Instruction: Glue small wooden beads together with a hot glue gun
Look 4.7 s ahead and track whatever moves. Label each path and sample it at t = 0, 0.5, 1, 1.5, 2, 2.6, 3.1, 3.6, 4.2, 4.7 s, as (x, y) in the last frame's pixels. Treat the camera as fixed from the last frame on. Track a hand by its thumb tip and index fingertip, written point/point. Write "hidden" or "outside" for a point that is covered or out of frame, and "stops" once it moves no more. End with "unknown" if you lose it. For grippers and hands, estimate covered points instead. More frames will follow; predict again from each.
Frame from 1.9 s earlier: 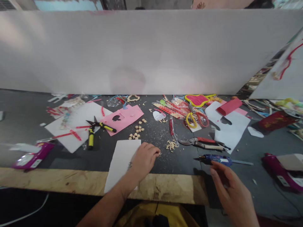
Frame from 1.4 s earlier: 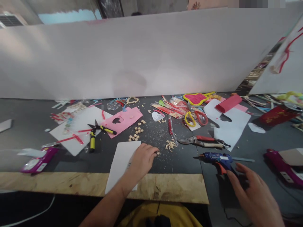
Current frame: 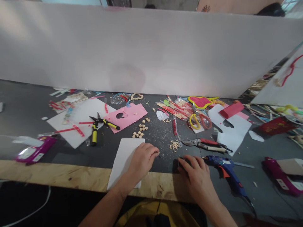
glued wooden bead cluster: (158, 153) (166, 157) (159, 154) (154, 152) (157, 155) (167, 159) (167, 154) stops
left hand: (157, 153)/(159, 153) (164, 156)/(167, 157) (157, 153)/(159, 153) (152, 152)/(154, 153) (155, 154)/(158, 155) (165, 159)/(167, 160) (168, 155)/(167, 158) (187, 172)/(188, 169) (192, 173)/(189, 172) (161, 151)/(167, 153)
right hand: (182, 168)/(177, 160) (167, 160)/(165, 159) (177, 158)/(171, 154) (162, 157)/(159, 154) (172, 161)/(170, 164) (198, 160)/(200, 168) (240, 195)/(234, 188) unknown

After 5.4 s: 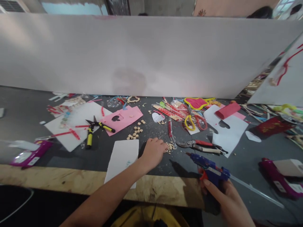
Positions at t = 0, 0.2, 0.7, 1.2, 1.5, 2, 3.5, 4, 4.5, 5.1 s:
blue hot glue gun: (213, 173) (200, 170) (188, 168) (187, 168) (189, 169) (189, 168) (208, 162) stops
glued wooden bead cluster: (159, 156) (159, 156) (159, 156) (159, 156) (159, 156) (159, 156) (159, 156) (159, 156) (160, 159) (162, 163)
small wooden bead: hidden hidden (162, 150) (161, 153) (161, 154) (162, 154) (154, 153) (152, 154) (157, 158) hidden
left hand: (165, 148)/(165, 151) (161, 145)/(163, 148) (161, 152)/(162, 150) (161, 154)/(161, 151) (161, 154)/(161, 152) (162, 155)/(161, 153) (153, 154)/(155, 154) (149, 155)/(153, 155) (154, 158)/(158, 158) (160, 163)/(163, 164)
right hand: (204, 177)/(203, 174) (194, 174)/(191, 171) (184, 174)/(181, 172) (184, 176)/(181, 172) (185, 177)/(183, 173) (186, 177)/(184, 171) (211, 161)/(217, 167) (162, 158)/(161, 157) (163, 160)/(162, 161) (166, 165)/(165, 165)

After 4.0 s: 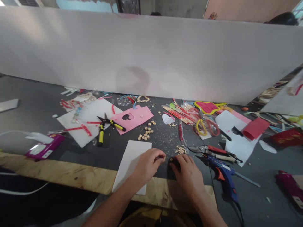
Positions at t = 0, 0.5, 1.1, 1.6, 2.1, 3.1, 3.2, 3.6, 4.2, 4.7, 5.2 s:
glued wooden bead cluster: (171, 160) (174, 163) (177, 168) (179, 168) (181, 171) (181, 173) stops
small wooden bead: (165, 157) (171, 162) hidden hidden hidden hidden hidden hidden hidden hidden hidden
left hand: (163, 158)/(166, 158) (169, 162)/(172, 162) (175, 167)/(178, 169) (176, 167)/(179, 169) (179, 172)/(181, 171) (180, 173)/(182, 175) (180, 173)/(182, 175) (180, 174)/(182, 177) (179, 174)/(182, 163) (182, 172)/(182, 173) (182, 173)/(183, 175)
right hand: (174, 163)/(173, 161) (178, 165)/(176, 165) (182, 171)/(180, 170) (184, 173)/(180, 167) (184, 172)/(180, 174) (185, 173)/(181, 177) (185, 174)/(181, 178) (185, 174)/(183, 181) (186, 173)/(182, 174) (186, 175)/(182, 174) (186, 175)/(183, 176)

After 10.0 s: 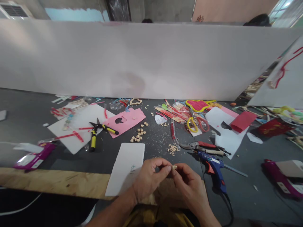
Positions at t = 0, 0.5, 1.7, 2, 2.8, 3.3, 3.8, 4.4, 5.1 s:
right hand: (172, 169)/(171, 171) (172, 167)/(172, 171) (174, 169)/(171, 168) (176, 169)/(173, 173) (177, 172)/(173, 169) (176, 172)/(173, 168) (174, 171)/(172, 173) (175, 171)/(174, 167) (175, 172)/(174, 177)

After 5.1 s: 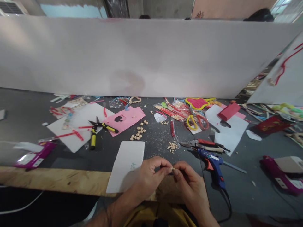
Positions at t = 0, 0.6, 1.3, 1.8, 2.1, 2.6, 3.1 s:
blue hot glue gun: (213, 161) (213, 161) (213, 161) (213, 161) (213, 161) (213, 162) (222, 162)
glued wooden bead cluster: (173, 169) (172, 166) (178, 162) (176, 160) stops
left hand: (170, 166)/(173, 170) (169, 166)/(170, 168) (167, 162)/(170, 157) (166, 156)/(169, 155) (167, 150)/(167, 150) (167, 148)/(168, 150) (173, 158)/(175, 158)
right hand: (175, 169)/(174, 174) (173, 167)/(172, 167) (181, 164)/(179, 164) (184, 161)/(178, 158) (203, 170)/(199, 163) (213, 169)/(217, 166) (223, 170)/(223, 165)

